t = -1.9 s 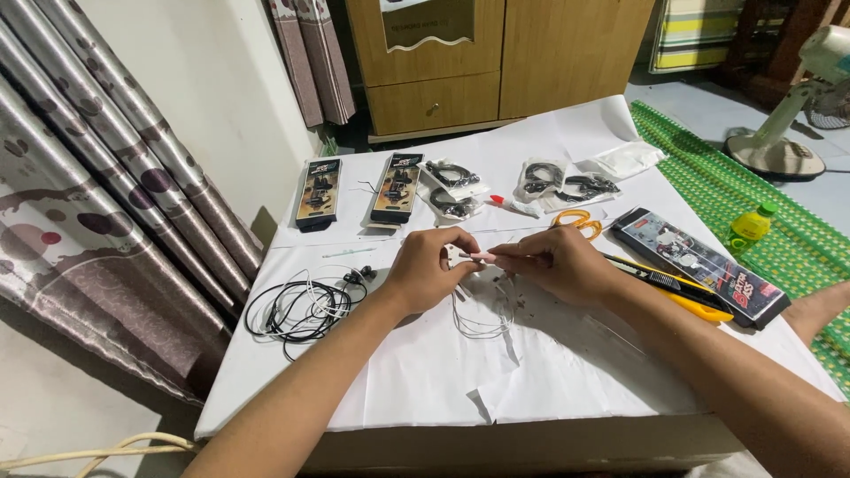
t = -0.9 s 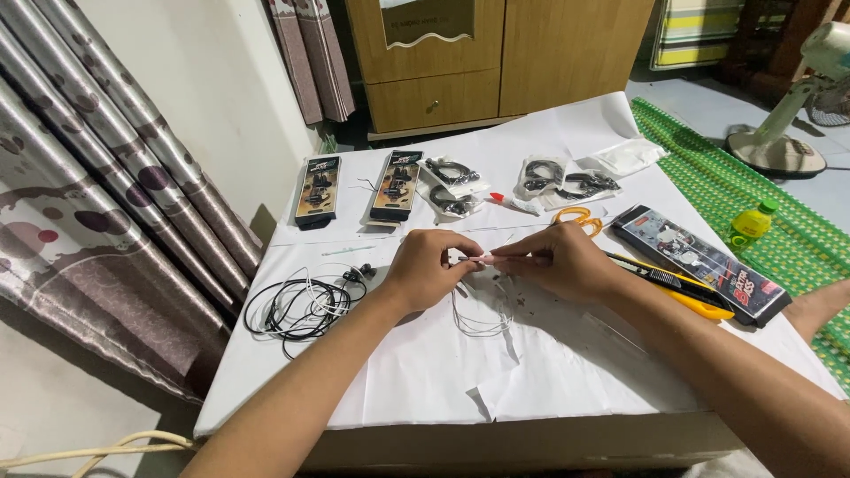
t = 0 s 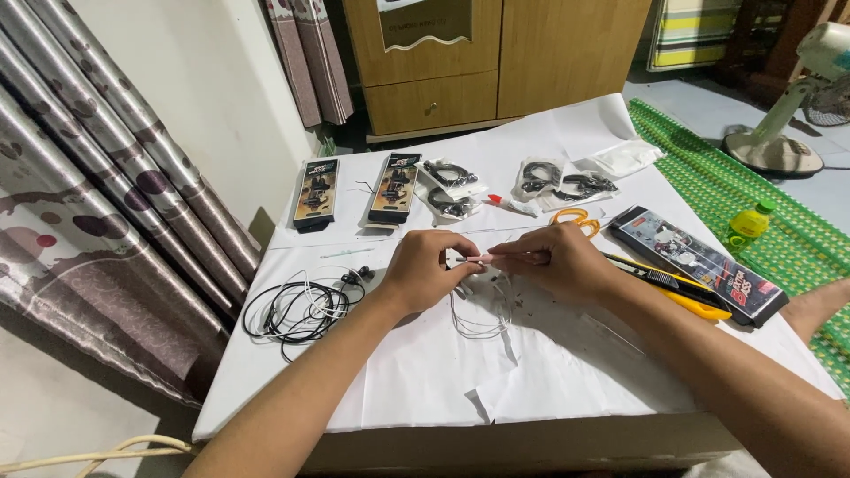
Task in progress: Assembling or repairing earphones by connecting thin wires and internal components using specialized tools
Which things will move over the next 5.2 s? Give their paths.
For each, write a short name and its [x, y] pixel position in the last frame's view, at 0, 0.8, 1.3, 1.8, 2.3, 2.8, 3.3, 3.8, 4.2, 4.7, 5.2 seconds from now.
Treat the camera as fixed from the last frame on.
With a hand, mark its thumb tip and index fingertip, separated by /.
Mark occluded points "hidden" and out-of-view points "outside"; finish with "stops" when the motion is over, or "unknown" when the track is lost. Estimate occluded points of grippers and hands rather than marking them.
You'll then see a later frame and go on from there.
slim pink tool: [507, 256] [501, 252] [492, 256] [488, 255] [492, 252] [490, 254] [497, 254] [498, 249] [500, 252] [499, 246] [497, 256]
left hand: [475, 267]/[478, 255] [476, 266]/[471, 255] [465, 263]/[458, 251] [456, 258]/[456, 248] [454, 255]/[455, 241] [455, 254]/[457, 238] [455, 257]/[458, 242] [457, 252]/[460, 238] [458, 255]/[460, 240] [454, 254]/[456, 240] [457, 258]/[463, 244]
right hand: [505, 269]/[494, 255] [504, 258]/[500, 251] [503, 267]/[497, 255] [502, 264]/[498, 256] [505, 261]/[500, 257] [501, 260]/[498, 260] [504, 258]/[496, 255] [504, 250]/[498, 250] [503, 254]/[499, 254] [507, 249]/[503, 252] [505, 256]/[500, 264]

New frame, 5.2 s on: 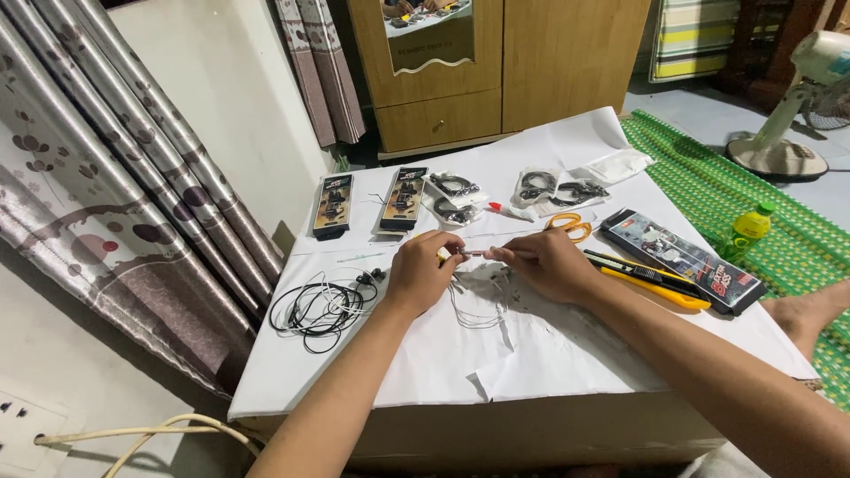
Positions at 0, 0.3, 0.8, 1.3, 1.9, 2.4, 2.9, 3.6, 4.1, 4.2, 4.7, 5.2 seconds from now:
white wired earphones: [465, 291] [465, 291] [465, 292] [465, 292] [466, 292] [466, 292] [464, 293] [464, 293] [466, 293] [467, 292] [467, 292] [506, 304]
slim pink tool: [495, 254] [496, 253] [496, 252] [496, 250] [496, 254] [495, 252] [496, 253] [498, 254] [498, 252] [499, 253] [506, 246] [560, 201]
left hand: [459, 257]/[464, 244] [460, 258]/[463, 245] [459, 258]/[464, 244] [459, 259]/[466, 243] [464, 260]/[465, 248] [465, 260]/[463, 250] [463, 253]/[464, 244] [461, 262]/[467, 249] [463, 260]/[467, 251] [465, 260]/[467, 252] [463, 259]/[465, 247] [514, 279]/[522, 271]
right hand: [502, 253]/[499, 262] [501, 255]/[499, 260] [501, 253]/[499, 258] [503, 253]/[499, 253] [502, 256]/[500, 257] [500, 253]/[500, 254] [499, 257]/[500, 258] [501, 254]/[503, 257] [500, 255]/[500, 256] [500, 257]/[502, 258] [503, 248]/[505, 254] [557, 196]/[564, 208]

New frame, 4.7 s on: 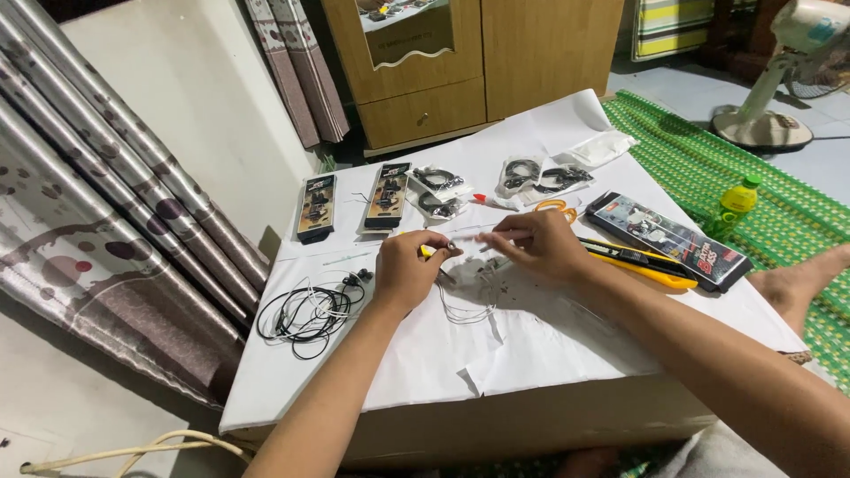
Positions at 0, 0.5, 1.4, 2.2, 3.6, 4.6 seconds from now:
white wired earphones: [454, 285] [493, 295] [490, 295] [502, 305] [524, 316] [531, 337]
slim pink tool: [490, 236] [542, 188] [530, 225] [562, 267] [560, 296] [559, 316]
clear plastic tube: hidden [588, 324] [588, 324] [588, 324] [554, 307] [547, 318]
left hand: [448, 252]/[449, 240] [500, 270]/[507, 261] [498, 283]/[496, 259] [502, 290]/[498, 278] [540, 312]/[543, 303] [537, 327]/[536, 320]
right hand: [487, 239]/[490, 244] [538, 183]/[547, 194] [537, 231]/[539, 223] [573, 281]/[569, 265] [580, 305]/[554, 287] [568, 323]/[551, 305]

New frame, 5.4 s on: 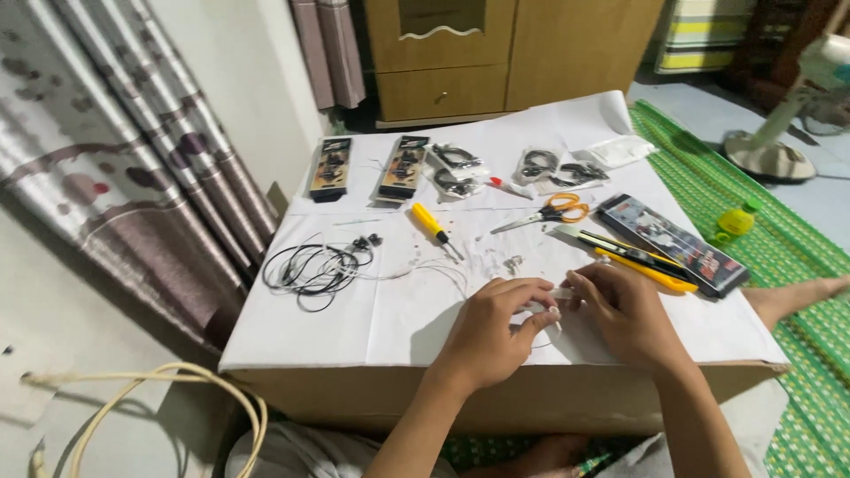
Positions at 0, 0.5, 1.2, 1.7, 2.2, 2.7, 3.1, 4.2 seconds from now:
right hand: [579, 280]/[567, 288] [578, 274]/[564, 294] [573, 281]/[556, 292] [571, 298]/[552, 286] [586, 288]/[557, 283] [588, 284]/[561, 285] [586, 281]/[566, 280] [641, 261]/[606, 231]

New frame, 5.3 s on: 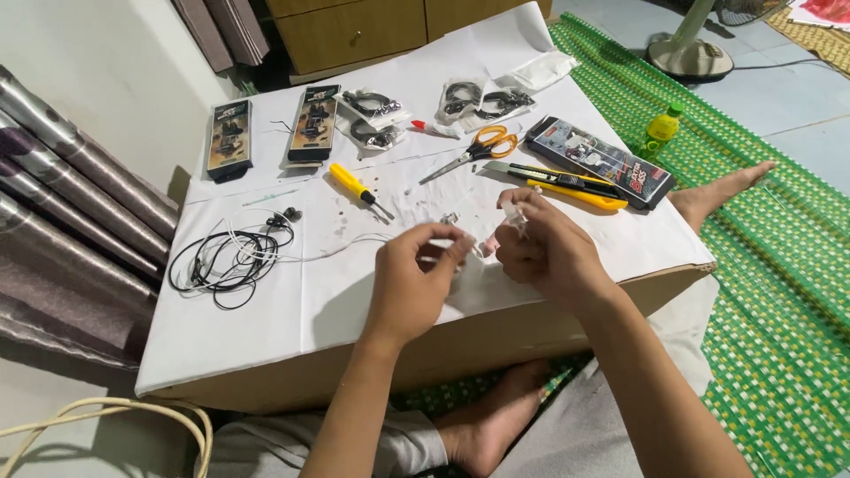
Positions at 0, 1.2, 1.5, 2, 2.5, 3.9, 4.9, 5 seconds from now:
white wired earphones: [467, 248] [427, 262] [408, 275] [434, 290] [449, 267] [443, 266] [433, 265] [434, 266]
slim pink tool: [493, 243] hidden hidden [513, 216] stops
small white cap-like piece: [515, 216] [469, 240] [474, 231] [472, 231] [471, 233] [467, 251] [470, 240] [472, 239]
left hand: [469, 240]/[465, 241] [414, 224]/[426, 232] [393, 246]/[405, 249] [430, 270]/[443, 272] [446, 235]/[453, 240] [431, 239]/[441, 239] stops
right hand: [532, 201]/[502, 195] [476, 248]/[469, 234] [478, 236]/[469, 230] [483, 229]/[471, 228] [485, 234]/[471, 228] [472, 269]/[478, 250] [477, 256]/[458, 220] [478, 253]/[457, 220]

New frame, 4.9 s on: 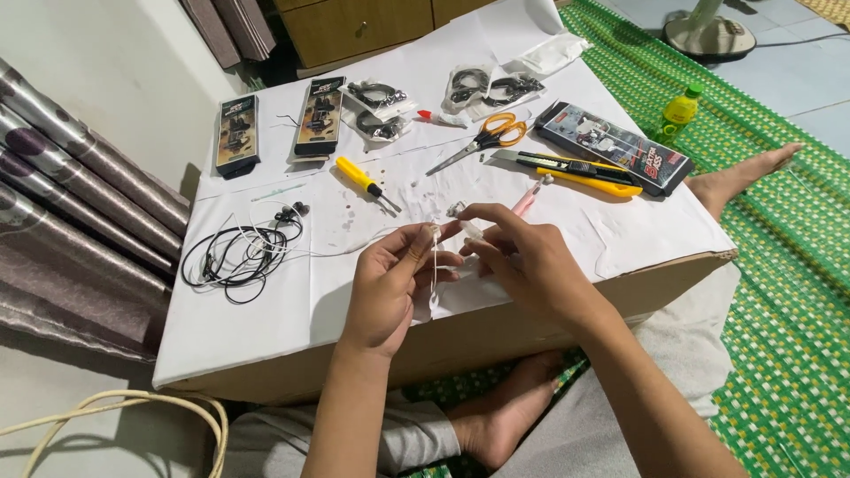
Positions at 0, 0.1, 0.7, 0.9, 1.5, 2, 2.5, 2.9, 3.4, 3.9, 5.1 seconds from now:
white wired earphones: [436, 258] [437, 258] [467, 259] [467, 259] [470, 256] [473, 257] [471, 256] [471, 258] [472, 257] [471, 257] [451, 254]
small white cap-like piece: [473, 231] [475, 230] [494, 217] [489, 221] [486, 240] [485, 244] [488, 238] [487, 238] [486, 243] [485, 243] [516, 191]
left hand: [429, 229]/[444, 231] [428, 231]/[441, 233] [464, 247]/[457, 246] [467, 249]/[457, 244] [471, 257]/[462, 245] [471, 256]/[465, 246] [469, 259]/[464, 245] [470, 261]/[464, 245] [471, 261]/[465, 246] [472, 258]/[464, 245] [451, 246]/[448, 231]
right hand: [480, 248]/[460, 211] [481, 245]/[459, 211] [504, 224]/[478, 203] [498, 229]/[476, 212] [503, 236]/[474, 233] [500, 241]/[472, 231] [505, 242]/[477, 225] [506, 238]/[476, 221] [503, 239]/[475, 227] [503, 240]/[474, 230] [523, 199]/[516, 180]

